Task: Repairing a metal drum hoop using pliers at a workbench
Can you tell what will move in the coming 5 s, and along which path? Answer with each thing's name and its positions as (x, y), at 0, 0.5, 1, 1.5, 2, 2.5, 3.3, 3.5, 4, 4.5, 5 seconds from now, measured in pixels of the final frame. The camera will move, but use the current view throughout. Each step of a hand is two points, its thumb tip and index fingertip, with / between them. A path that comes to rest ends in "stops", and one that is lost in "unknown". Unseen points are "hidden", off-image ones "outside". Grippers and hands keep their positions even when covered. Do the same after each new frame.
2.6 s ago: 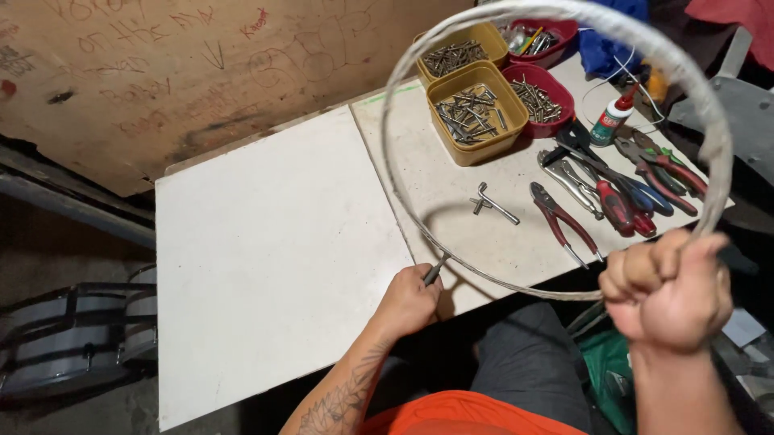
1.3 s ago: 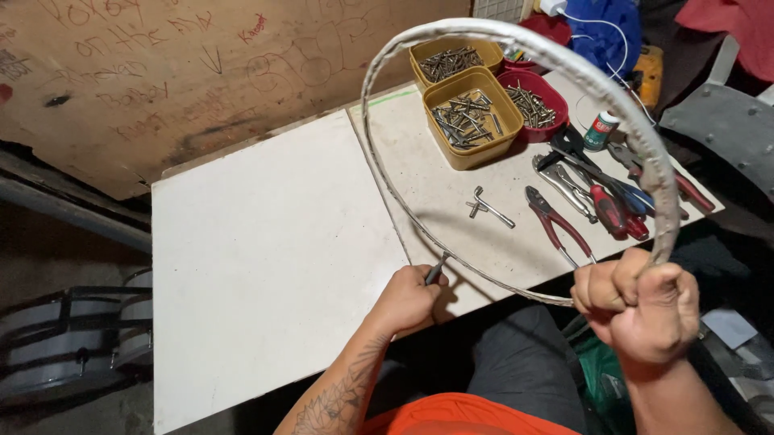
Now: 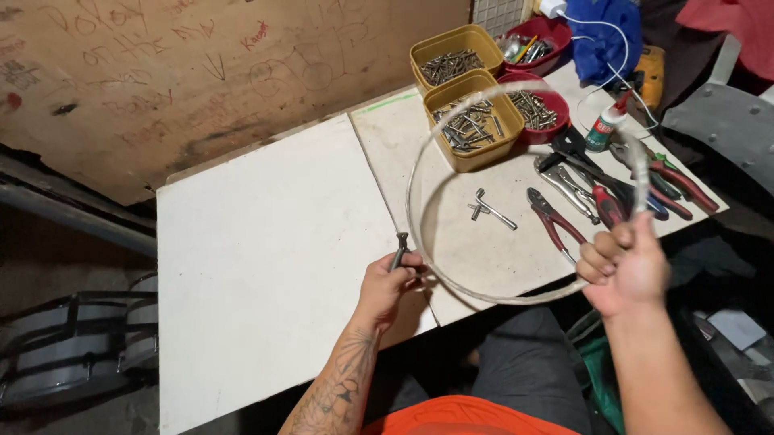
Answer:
metal drum hoop: (526, 191) (492, 217) (495, 219) (500, 221) (499, 220) (535, 149) (528, 152) (502, 165) (471, 199) (511, 159) (533, 155)
dark metal pincer pliers: (398, 257) (394, 261) (396, 263) (408, 275) (414, 286) (450, 310) (449, 299) stops
left hand: (414, 275)/(419, 263) (416, 275)/(419, 260) (417, 274)/(418, 262) (426, 287)/(431, 277) (431, 299)/(436, 292) (447, 331)/(470, 313) (461, 313)/(463, 315) (453, 316)/(463, 313) (446, 311)/(458, 310) (446, 313)/(450, 316) (446, 310)/(448, 317)
right hand: (648, 208)/(628, 244) (567, 257)/(566, 253) (563, 271)/(558, 256) (581, 264)/(557, 257) (600, 244)/(569, 275) (664, 229)/(613, 261) (675, 272)/(610, 297) (659, 294)/(603, 315) (629, 334)/(587, 340) (655, 268)/(599, 294) (665, 249)/(608, 280)

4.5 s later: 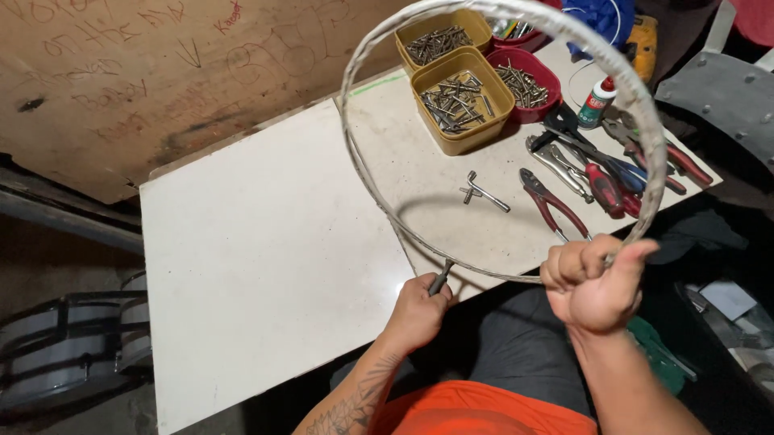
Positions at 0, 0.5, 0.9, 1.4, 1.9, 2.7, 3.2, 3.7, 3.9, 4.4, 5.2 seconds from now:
metal drum hoop: (502, 140) (525, 135) (521, 139) (536, 139) (518, 149) (537, 140) (538, 143) (523, 150) (514, 154) (536, 138) (543, 134)
left hand: (441, 300)/(444, 303) (440, 297)/(443, 304) (436, 296)/(439, 302) (440, 302)/(451, 296) (440, 300)/(453, 296) (435, 301)/(451, 300) (456, 297)/(455, 302) (449, 303)/(454, 304) (444, 301)/(457, 302) (442, 298)/(446, 303) (458, 297)/(459, 304)
right hand: (652, 248)/(594, 276) (661, 227)/(604, 261) (663, 198)/(626, 197) (680, 217)/(637, 219) (659, 236)/(622, 241) (682, 213)/(639, 217) (676, 222)/(635, 228) (661, 235)/(623, 241) (649, 249)/(611, 255) (679, 208)/(641, 215) (692, 224)/(647, 228)

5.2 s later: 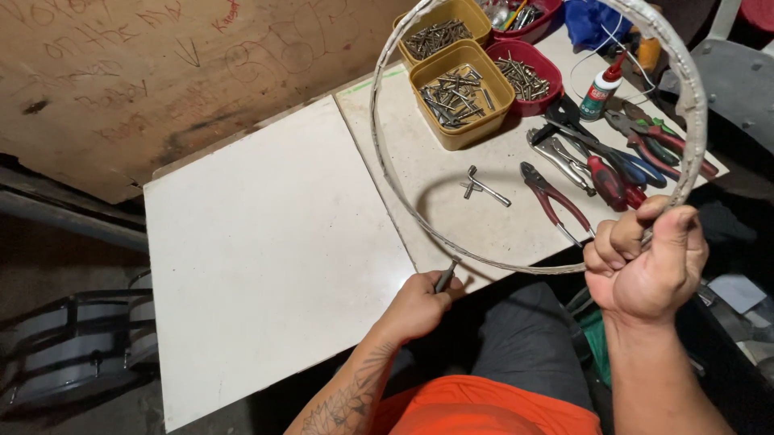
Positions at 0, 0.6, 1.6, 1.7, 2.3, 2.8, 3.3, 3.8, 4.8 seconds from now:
metal drum hoop: (538, 124) (517, 139) (535, 131) (533, 132) (512, 139) (544, 121) (548, 123) (568, 120) (566, 128)
left hand: (457, 291)/(458, 297) (446, 297)/(461, 298) (450, 303)/(465, 299) (452, 302)/(465, 299) (451, 295)/(465, 295) (450, 290)/(454, 294) (441, 288)/(445, 294) (455, 291)/(455, 297) (459, 291)/(454, 298)
right hand: (689, 213)/(644, 219) (655, 235)/(618, 240) (674, 214)/(633, 222) (670, 216)/(632, 223) (642, 248)/(601, 252) (682, 203)/(642, 210) (685, 191)/(654, 175) (731, 194)/(692, 178) (731, 214)/(690, 199)

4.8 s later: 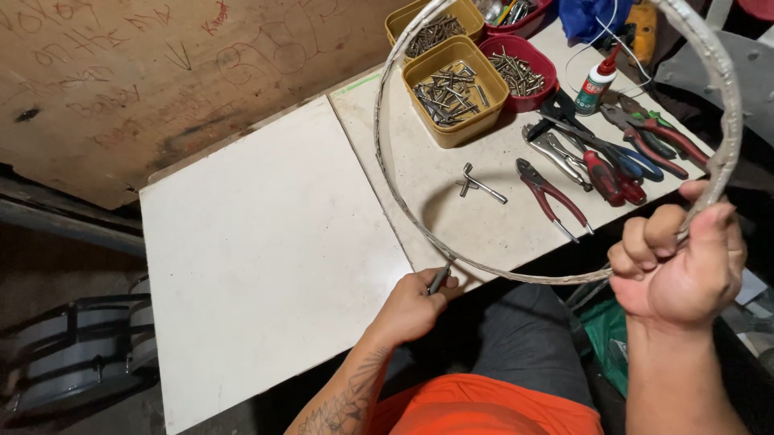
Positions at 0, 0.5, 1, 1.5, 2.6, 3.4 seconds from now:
metal drum hoop: (558, 123) (552, 131) (546, 131) (507, 152) (574, 121) (560, 139)
dark metal pincer pliers: (439, 279) (441, 268) (442, 262) (442, 262) (446, 258) (425, 257)
left hand: (456, 290)/(451, 297) (439, 286)/(453, 287) (446, 284)/(461, 273) (444, 284)/(459, 275) (447, 280)/(463, 272) (430, 268)/(428, 277)
right hand: (725, 208)/(684, 193) (699, 245)/(668, 225) (698, 250)/(661, 228) (652, 272)/(618, 250) (718, 245)/(683, 231) (725, 211)/(757, 168)

